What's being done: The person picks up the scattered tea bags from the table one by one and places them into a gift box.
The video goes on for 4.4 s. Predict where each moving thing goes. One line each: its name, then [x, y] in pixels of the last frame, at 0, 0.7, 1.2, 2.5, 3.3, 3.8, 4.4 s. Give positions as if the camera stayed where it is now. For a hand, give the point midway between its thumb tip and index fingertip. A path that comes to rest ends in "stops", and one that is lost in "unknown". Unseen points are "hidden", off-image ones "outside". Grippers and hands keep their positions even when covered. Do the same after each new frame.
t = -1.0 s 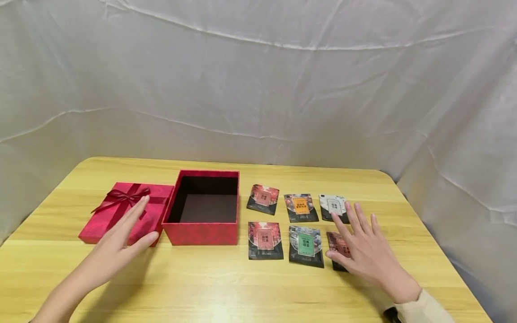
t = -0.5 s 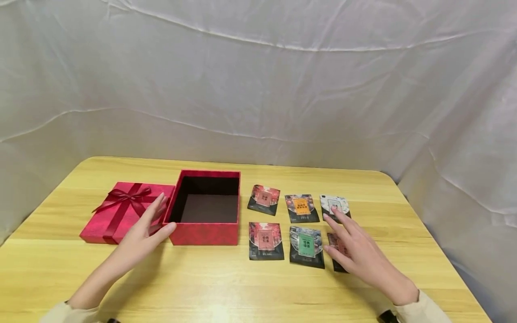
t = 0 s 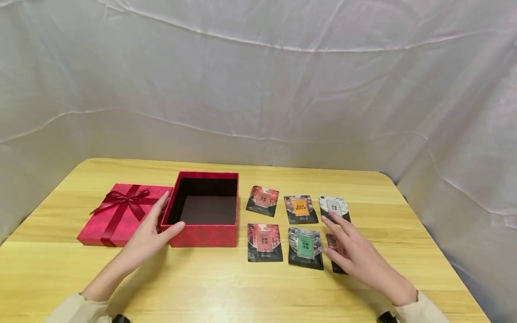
red and black tea bag: [342, 253] [342, 253] [342, 253] [346, 254] [339, 248] [332, 237] [328, 232]
right hand: [323, 231] [337, 229] [343, 246] [348, 257] [343, 246] [337, 235] [334, 231]

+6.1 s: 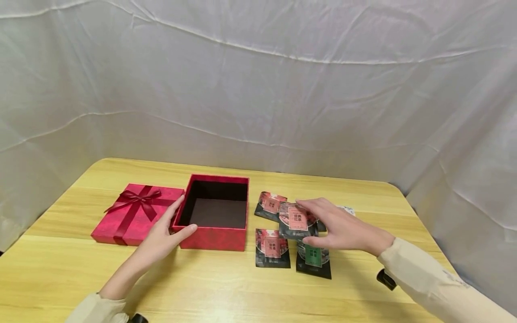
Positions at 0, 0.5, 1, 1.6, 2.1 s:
red and black tea bag: [298, 221] [288, 214] [275, 206] [255, 203] [237, 200]
right hand: [301, 219] [292, 213] [278, 206] [259, 202] [241, 198]

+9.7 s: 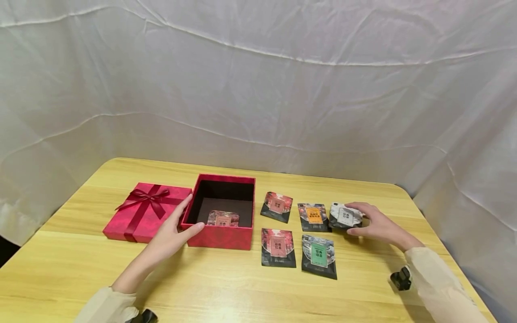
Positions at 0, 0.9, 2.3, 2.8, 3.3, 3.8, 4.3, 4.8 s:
white and black tea bag: [346, 217] [337, 218] [315, 219] [307, 218] [296, 214] [291, 204] [280, 200] [257, 192]
right hand: [348, 217] [340, 218] [318, 217] [309, 217] [300, 213] [295, 202] [283, 198] [260, 189]

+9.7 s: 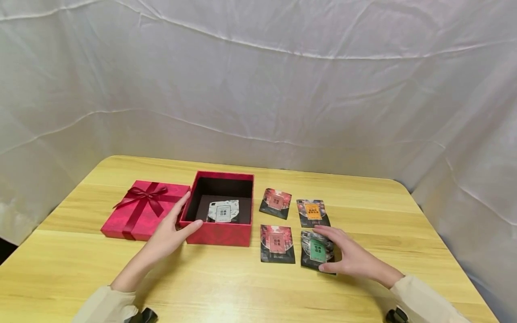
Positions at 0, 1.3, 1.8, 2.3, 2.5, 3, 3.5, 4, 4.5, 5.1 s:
green and black tea bag: [317, 252] [315, 247] [314, 242] [317, 234] [319, 229] [321, 226] [317, 224] [314, 219] [309, 213] [300, 208]
right hand: [317, 247] [321, 247] [320, 243] [323, 234] [325, 229] [327, 225] [323, 223] [320, 218] [314, 214] [306, 207]

